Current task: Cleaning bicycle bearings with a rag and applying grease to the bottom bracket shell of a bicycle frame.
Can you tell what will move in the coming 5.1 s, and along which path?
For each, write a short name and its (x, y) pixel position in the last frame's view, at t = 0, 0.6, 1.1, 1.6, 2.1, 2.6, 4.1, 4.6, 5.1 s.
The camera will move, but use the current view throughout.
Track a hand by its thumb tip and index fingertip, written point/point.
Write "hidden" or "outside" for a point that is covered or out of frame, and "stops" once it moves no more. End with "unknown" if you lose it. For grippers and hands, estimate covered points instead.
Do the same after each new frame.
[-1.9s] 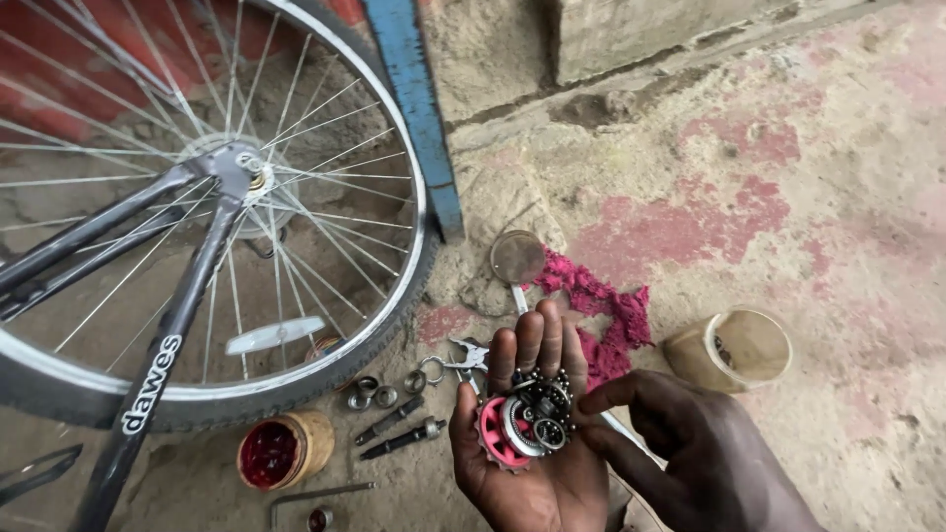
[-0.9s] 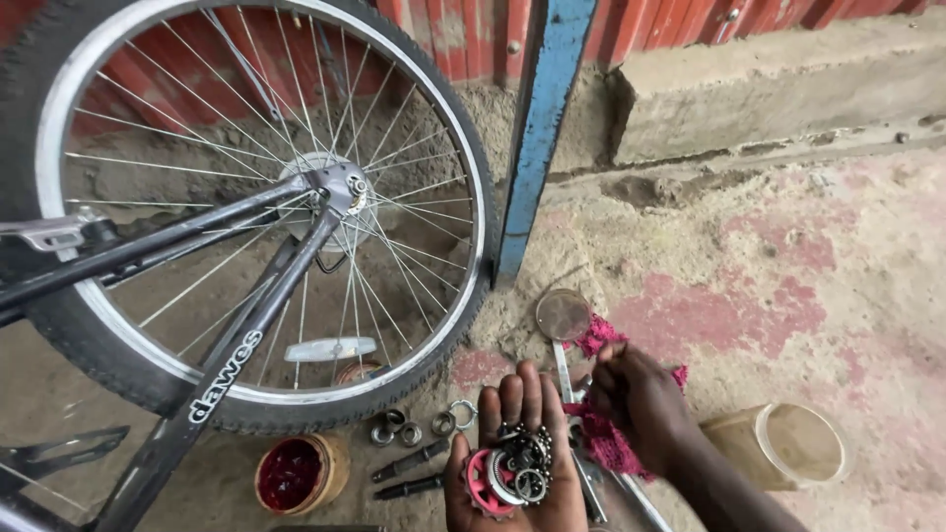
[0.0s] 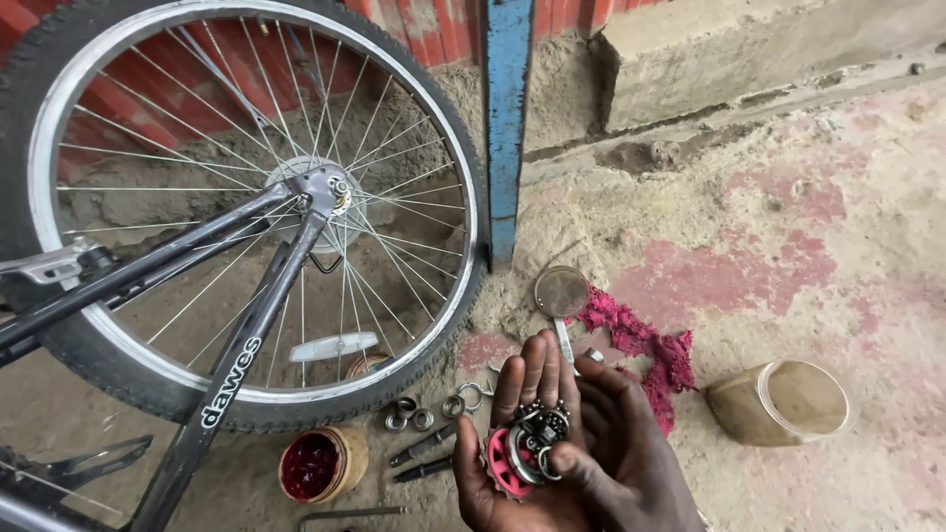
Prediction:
bunch of bearings with pink pulley wheel: (523, 449) (529, 450) (533, 445) (537, 450) (537, 448) (545, 448) (534, 447) (525, 452) (528, 431)
dark caged bearing ring: (550, 426) (581, 414) (603, 405) (618, 402) (662, 416) hidden hidden hidden hidden
left hand: (468, 427)/(518, 372) (464, 428)/(526, 364) (459, 420)/(527, 353) (463, 428)/(529, 350) (462, 419)/(525, 347) (475, 423)/(540, 348) (458, 416)/(522, 351) (457, 427)/(515, 360) (451, 413)/(520, 337)
right hand: (555, 458)/(572, 369) (595, 401)/(560, 370) (642, 375)/(573, 362) (652, 376)/(583, 358) (603, 413)/(596, 395) (581, 428)/(581, 405) (642, 342)/(632, 365) (572, 294)/(568, 303) (613, 362)/(575, 369)

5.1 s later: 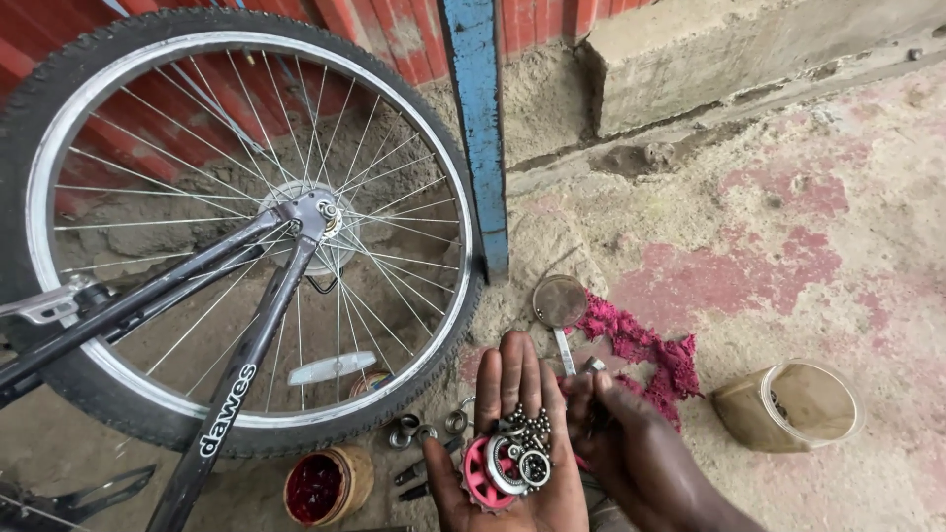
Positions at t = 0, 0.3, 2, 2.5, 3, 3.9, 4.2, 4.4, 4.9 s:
bunch of bearings with pink pulley wheel: (507, 460) (507, 456) (549, 415) (568, 417) (661, 394) (726, 389) (762, 394) (773, 398) (852, 408)
left hand: (431, 441)/(497, 363) (425, 432)/(499, 456) unknown
right hand: (605, 378)/(567, 386) (593, 397)/(539, 385) (599, 392)/(538, 353) (518, 404)/(542, 333) (497, 434)/(544, 302) (762, 333)/(695, 308) (801, 339)/(732, 306) (813, 343)/(747, 307) (879, 380)/(852, 339)

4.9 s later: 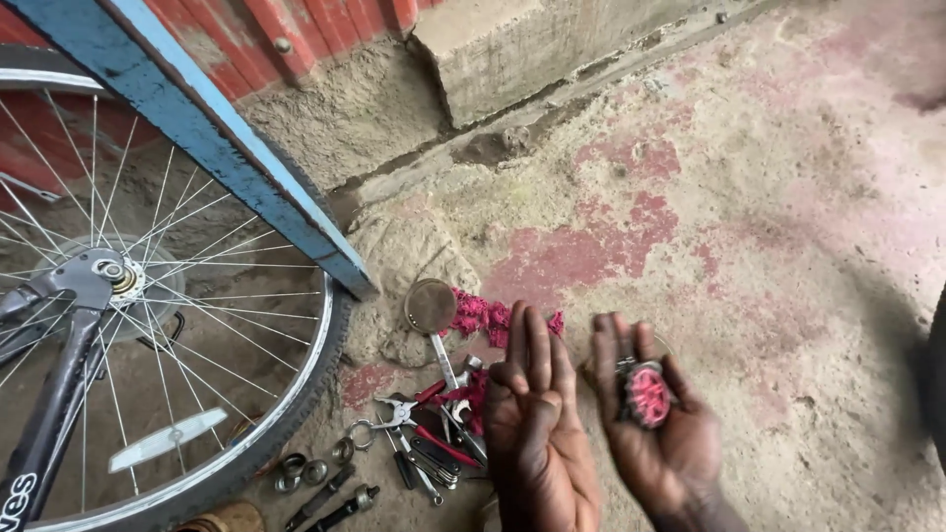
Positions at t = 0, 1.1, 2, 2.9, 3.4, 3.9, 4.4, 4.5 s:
round plastic lid: (430, 306) (430, 306) hidden outside outside outside outside outside
left hand: (563, 402)/(532, 399) (419, 441)/(388, 435) outside outside outside outside outside outside
right hand: (665, 360)/(639, 323) (512, 392)/(517, 379) outside outside outside outside outside outside

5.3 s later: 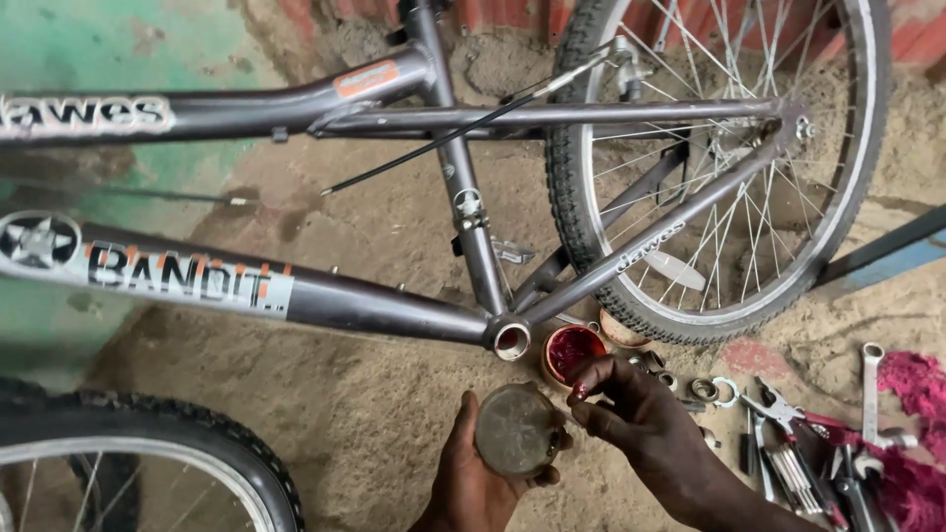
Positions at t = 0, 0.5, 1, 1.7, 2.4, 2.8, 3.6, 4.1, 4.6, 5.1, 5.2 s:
round plastic lid: (517, 430) (504, 424) (498, 428) (486, 431) (481, 430) (480, 431) (477, 432) (479, 428) (519, 439) (529, 445) (530, 446)
left hand: (466, 393)/(539, 390) (454, 394)/(520, 386) (448, 399)/(512, 386) (437, 403)/(503, 391) (432, 403)/(497, 390) (431, 403)/(495, 391) (428, 404)/(493, 393) (428, 402)/(493, 389) (467, 403)/(540, 400) (474, 404)/(549, 411) (477, 404)/(551, 413)
right hand: (577, 419)/(581, 398) (576, 400)/(587, 388) (542, 404)/(522, 332) (535, 374)/(525, 345) (540, 360)/(523, 339) (534, 361)/(522, 339) (528, 379)/(525, 348) (552, 427)/(546, 356) (600, 467)/(566, 450) (601, 483)/(557, 466) (599, 481)/(556, 467)

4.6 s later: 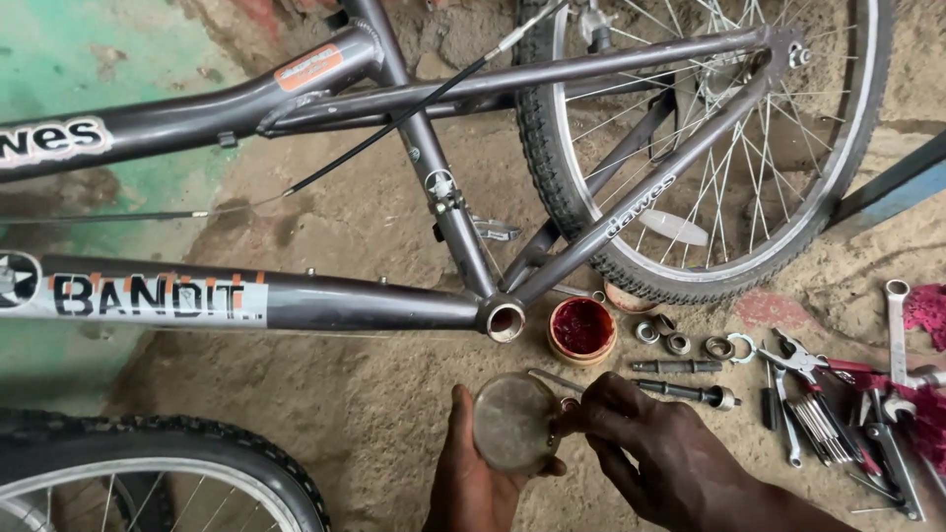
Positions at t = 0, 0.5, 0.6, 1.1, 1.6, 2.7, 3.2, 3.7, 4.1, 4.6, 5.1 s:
round plastic lid: (516, 423) (526, 429) (527, 429) (528, 432) (524, 431) (493, 422) (473, 430) (470, 431) (467, 437) (473, 443) (467, 447)
left hand: (458, 392)/(535, 381) (465, 392)/(545, 391) (468, 392)/(547, 393) (468, 392)/(549, 397) (465, 394)/(544, 400) (432, 393)/(512, 390) (413, 403)/(491, 396) (410, 405)/(486, 396) (407, 411)/(485, 400) (413, 418)/(488, 405) (405, 421)/(480, 405)
right hand: (600, 445)/(563, 431) (604, 459)/(557, 446) (602, 458)/(557, 447) (580, 444)/(570, 427) (585, 454)/(567, 442) (574, 386)/(567, 371) (557, 362)/(536, 331) (541, 404)/(519, 333) (524, 378)/(508, 316) (549, 352)/(518, 316) (535, 340)/(532, 316)

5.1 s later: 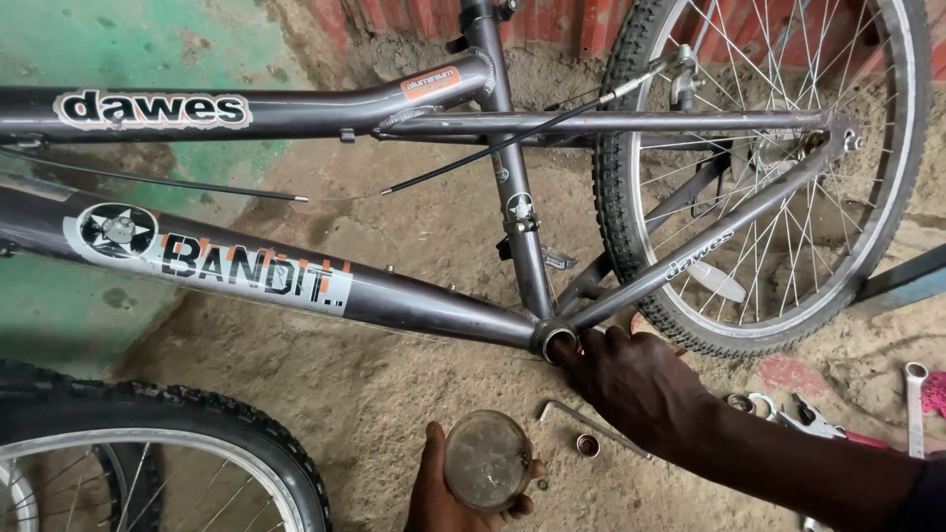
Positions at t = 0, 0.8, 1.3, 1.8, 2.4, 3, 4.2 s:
round plastic lid: (486, 461) (485, 460) (487, 467) (495, 463) (502, 464) stops
left hand: (429, 426)/(503, 422) (426, 429)/(499, 421) (428, 432)/(501, 428) (437, 427)/(510, 424) (447, 426)/(517, 426) stops
right hand: (571, 365)/(569, 342) (583, 356)/(577, 339) (570, 371)/(575, 351) (600, 488)/(594, 412) (599, 474)/(595, 395) (621, 448)/(593, 388) (549, 414)/(552, 348)

